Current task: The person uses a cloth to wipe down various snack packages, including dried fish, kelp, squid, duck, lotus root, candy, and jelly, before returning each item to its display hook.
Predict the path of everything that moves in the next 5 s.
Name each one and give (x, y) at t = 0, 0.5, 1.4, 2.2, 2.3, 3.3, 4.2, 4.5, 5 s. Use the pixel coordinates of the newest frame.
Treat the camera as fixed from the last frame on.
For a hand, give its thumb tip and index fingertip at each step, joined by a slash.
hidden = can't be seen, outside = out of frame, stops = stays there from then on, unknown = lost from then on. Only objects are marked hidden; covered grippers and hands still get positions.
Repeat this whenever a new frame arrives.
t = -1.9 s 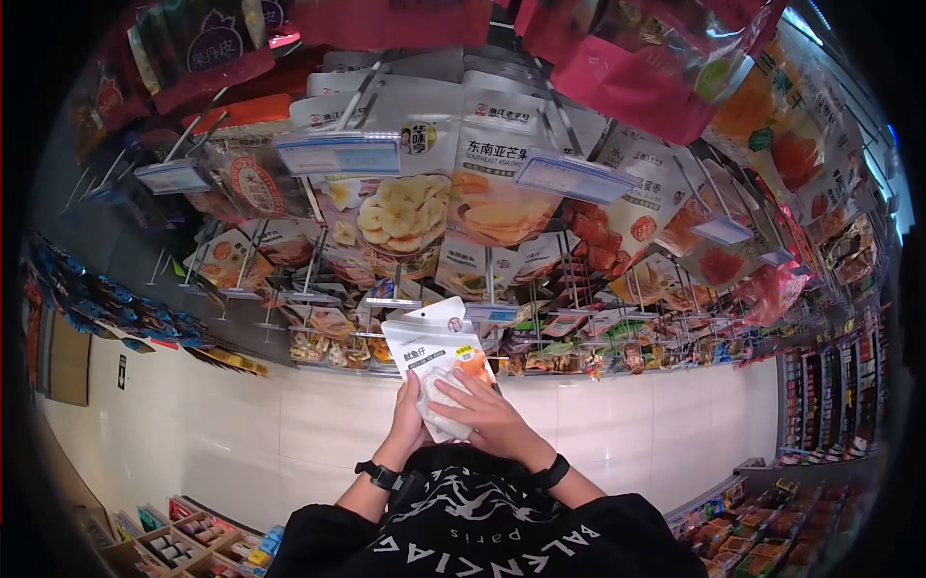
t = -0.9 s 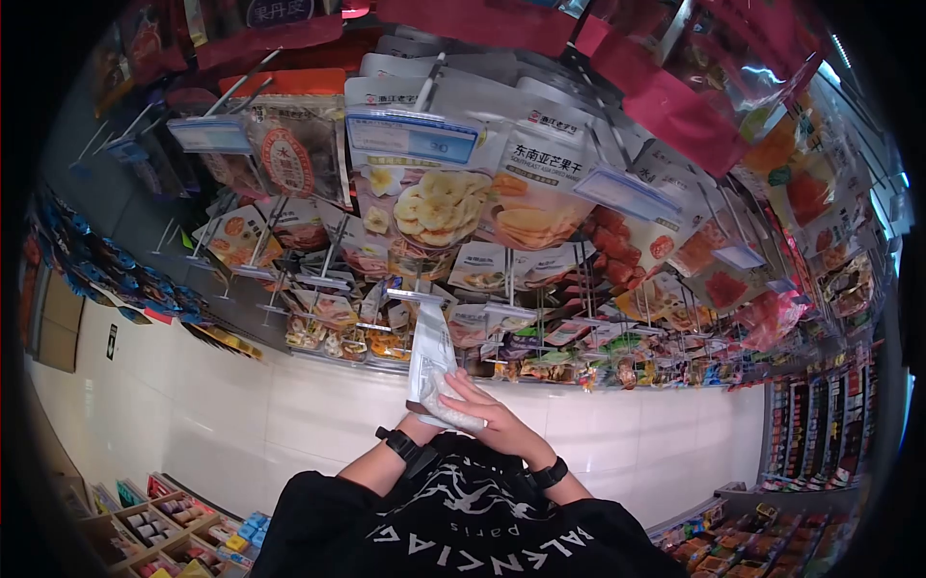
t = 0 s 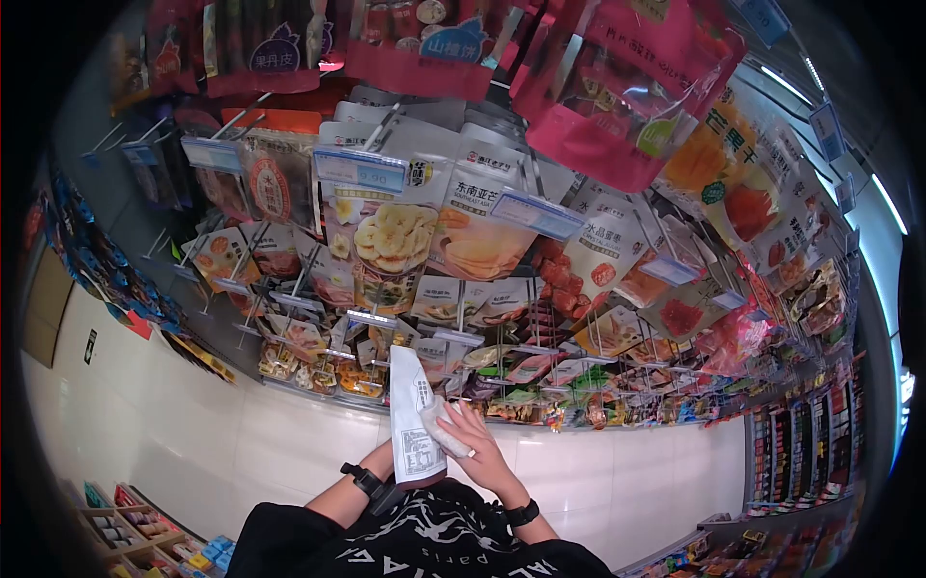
white wiping cloth: (443, 429) (479, 442) (535, 459) hidden hidden hidden (541, 360) (542, 369) (540, 408)
white squid snack pouch: (414, 419) (471, 427) (481, 471) (516, 454) (519, 446) (522, 374) (518, 353) (513, 342) hidden
left hand: (432, 421)/(447, 423) (449, 412)/(438, 427) (460, 444)/(467, 446) (478, 423)/(495, 423) (486, 417)/(502, 418) (528, 356)/(524, 346) (523, 372)/(525, 342) (523, 386)/(514, 338) (521, 432)/(522, 408)
right hand: (445, 448)/(435, 422) (497, 420)/(487, 404) (513, 454)/(509, 445) (513, 485)/(512, 465) (515, 480)/(515, 460) (527, 397)/(524, 385) (530, 351)/(526, 348) (534, 362)/(529, 360) (544, 406)/(541, 400)

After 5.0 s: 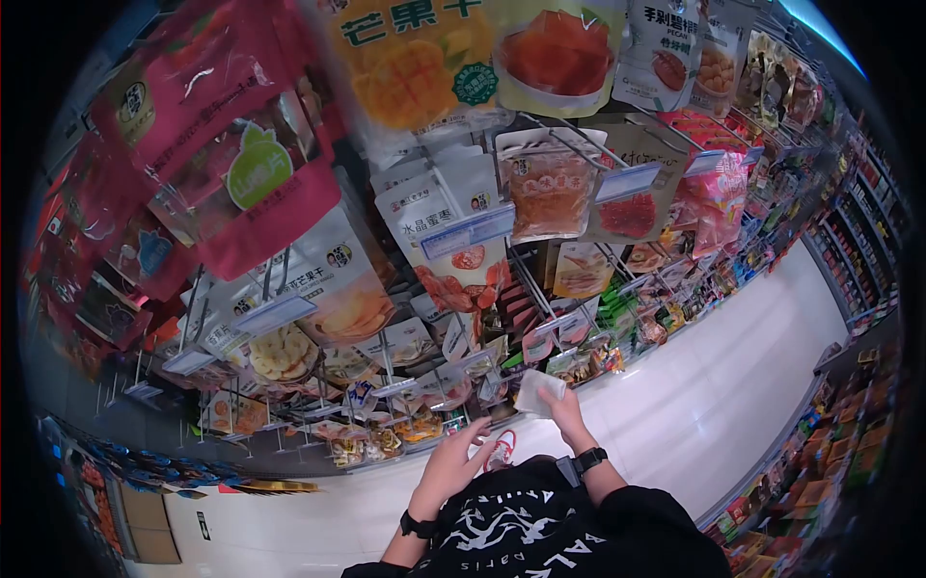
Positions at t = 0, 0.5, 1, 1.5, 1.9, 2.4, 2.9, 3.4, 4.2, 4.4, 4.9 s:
white wiping cloth: (538, 393) (592, 453) (635, 424) (707, 359) (709, 342) (711, 336) (738, 358) (740, 352) (729, 406) (725, 412) (725, 418)
white and yellow grilled fish pouch: (583, 269) (583, 269) (583, 269) (583, 269) (583, 269) (594, 279) (671, 311) (724, 373) (723, 390) (699, 396) (716, 402)
left hand: (493, 447)/(488, 421) (550, 506)/(547, 485) (591, 461)/(585, 440) (633, 334)/(618, 318) (609, 300)/(570, 281) (590, 284)/(574, 278) (664, 322)/(650, 314) (720, 381)/(707, 372) (711, 404)/(704, 388) (691, 409)/(685, 397) (706, 421)/(698, 411)
right hand: (540, 391)/(538, 383) (592, 449)/(591, 442) (638, 418)/(635, 411) (709, 357)/(706, 353) (713, 338)/(710, 335) (715, 334)/(712, 332) (741, 357)/(737, 353) (745, 366)/(741, 345) (735, 415)/(730, 400) (732, 423)/(725, 408) (726, 430)/(722, 408)

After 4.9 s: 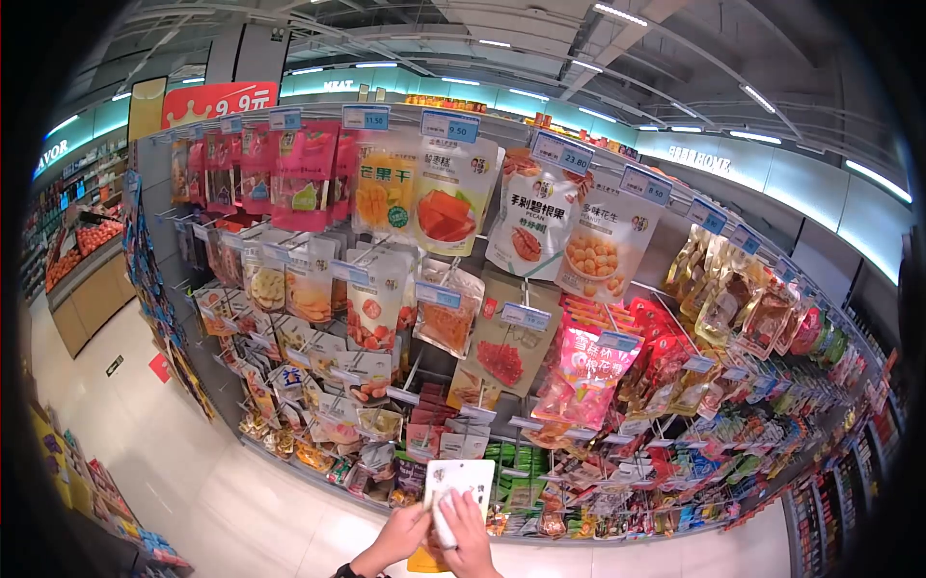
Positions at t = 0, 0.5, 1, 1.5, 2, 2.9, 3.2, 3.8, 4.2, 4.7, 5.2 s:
white wiping cloth: (446, 520) (489, 518) (500, 527) (451, 537) (435, 543) (510, 552) (520, 545) (534, 533) (534, 484) (506, 452) (503, 445)
white and yellow grilled fish pouch: (454, 510) (428, 490) (441, 487) (431, 487) (405, 493) (493, 530) (529, 543) (510, 489) (509, 465) (482, 436) (475, 430)
left hand: (432, 513)/(437, 507) (403, 492)/(410, 487) (422, 493)/(429, 487) (438, 507)/(447, 499) (441, 522)/(449, 507) (472, 520)/(483, 519) (497, 532)/(495, 535) (468, 488)/(465, 500) (483, 444)/(476, 429) (472, 411)/(472, 400) (472, 406)/(474, 401)
right hand: (444, 536)/(443, 504) (478, 522)/(474, 509) (482, 526)/(481, 508) (436, 561)/(434, 526) (426, 562)/(417, 538) (488, 561)/(488, 530) (554, 540)/(538, 522) (533, 518)/(521, 513) (519, 479)/(516, 483) (491, 446)/(490, 451) (486, 443)/(485, 443)

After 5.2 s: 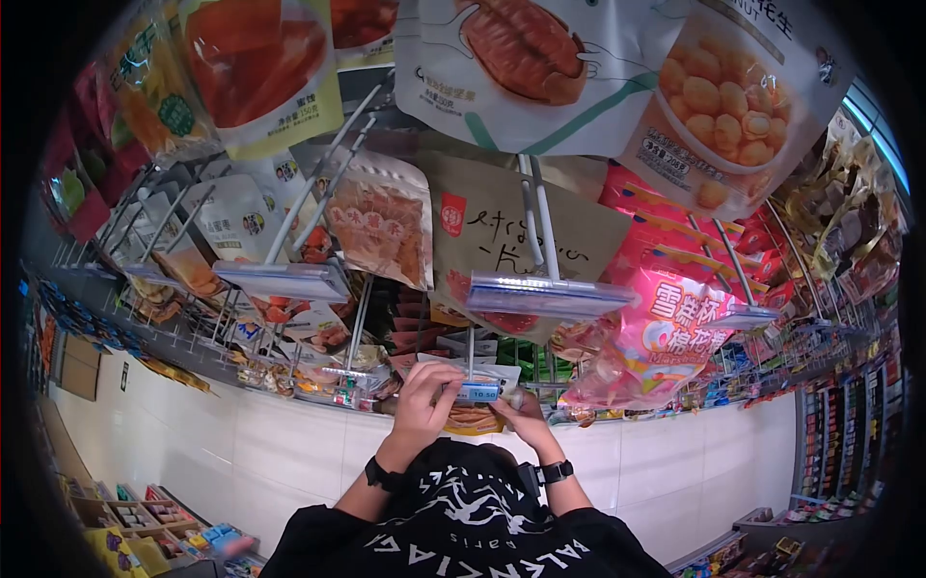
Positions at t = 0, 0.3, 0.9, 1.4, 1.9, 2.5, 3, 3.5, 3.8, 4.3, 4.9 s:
white wiping cloth: (517, 400) (515, 399) (512, 378) (608, 483) (626, 519) (679, 483) (681, 455) (707, 463) (686, 515) (708, 530) (723, 519)
white and yellow grilled fish pouch: (472, 399) (471, 393) (481, 344) stops
orange cartoon cat quail egg pouch: hidden hidden hidden hidden (632, 345) (601, 341) (610, 370) (690, 489) (733, 508) (732, 532) (723, 561)
left hand: (457, 385)/(459, 377) (455, 385)/(458, 378) (452, 385)/(455, 377) (471, 412)/(450, 383) (548, 446)/(531, 426) (546, 363)/(532, 349) (562, 388)/(549, 374) (636, 474)/(632, 464) (672, 509)/(674, 490) (674, 527)/(678, 507) (663, 555)/(675, 525)
right hand: (491, 401)/(491, 398) (493, 400)/(494, 398) (510, 381)/(516, 368) (612, 479)/(611, 471) (636, 513)/(633, 509) (689, 477)/(685, 475) (689, 449)/(685, 447) (699, 473)/(701, 461) (678, 528)/(687, 512) (698, 543)/(709, 528) (717, 524)/(710, 507)

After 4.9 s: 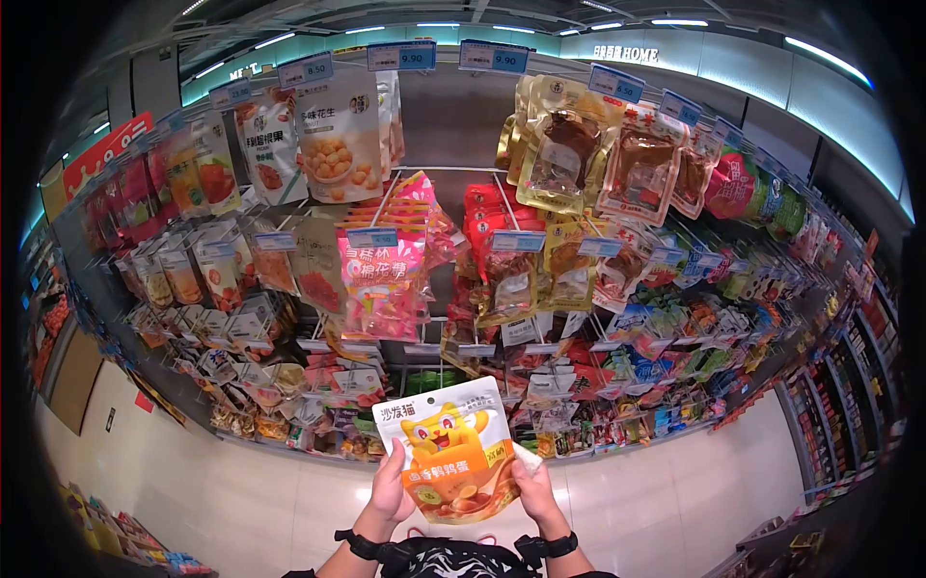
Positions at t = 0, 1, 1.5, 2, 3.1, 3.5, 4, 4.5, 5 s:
white wiping cloth: (527, 458) (503, 446) (489, 438) (464, 448) (456, 454) (454, 456) (487, 438) (478, 385) (461, 373)
orange cartoon cat quail egg pouch: (450, 451) (467, 464) (462, 438) (392, 406) (423, 461) (393, 450) (450, 424) (453, 378) (443, 374)
left hand: (396, 440)/(421, 426) (442, 455)/(455, 449) (419, 442)/(425, 440) (365, 429)/(377, 424) (392, 453)/(401, 451) (366, 449)/(370, 450) (385, 446)/(379, 426) (419, 380)/(413, 361) (437, 365)/(423, 337)
right hand: (511, 459)/(505, 444) (469, 478)/(471, 447) (480, 458)/(496, 421) (465, 466)/(460, 442) (445, 465)/(440, 448) (434, 450)/(434, 439) (470, 430)/(472, 424) (465, 380)/(465, 378) (449, 372)/(447, 374)

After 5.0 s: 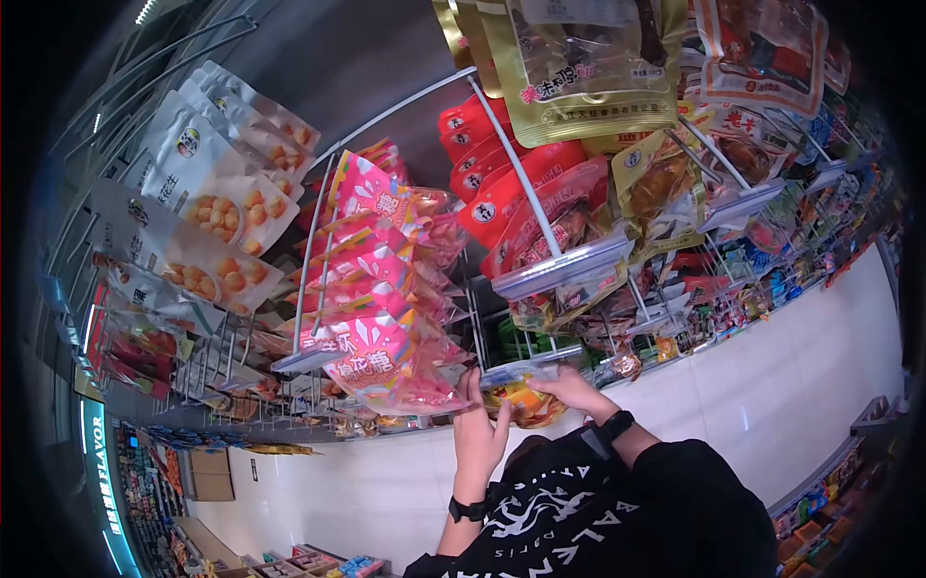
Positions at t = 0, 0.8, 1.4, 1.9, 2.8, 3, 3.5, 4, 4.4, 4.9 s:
white wiping cloth: (546, 373) (561, 354) (565, 344) (569, 335) (555, 346) (578, 376) (615, 492) (670, 492) (613, 552) (704, 475)
orange cartoon cat quail egg pouch: (521, 396) (519, 370) (507, 346) (497, 327) stops
red and gold duck meat packet: hidden hidden hidden hidden (553, 314) (562, 337) (581, 484) (614, 521) (590, 509) (567, 536)
left hand: (507, 403)/(476, 373) (512, 388)/(481, 368) (512, 387)/(480, 369) (512, 393)/(476, 372) (513, 465)/(484, 448) (523, 482)/(496, 466) (557, 493)/(552, 472) (590, 513)/(602, 495) (559, 528)/(571, 502) (530, 545)/(547, 532)
right hand: (529, 384)/(530, 375) (526, 367)/(525, 358) (529, 342)/(530, 331) (565, 328)/(582, 300) (559, 334)/(566, 327) (579, 366)/(586, 358) (608, 484)/(605, 474) (662, 501)/(668, 481) (622, 563)/(597, 563) (711, 480)/(712, 463)

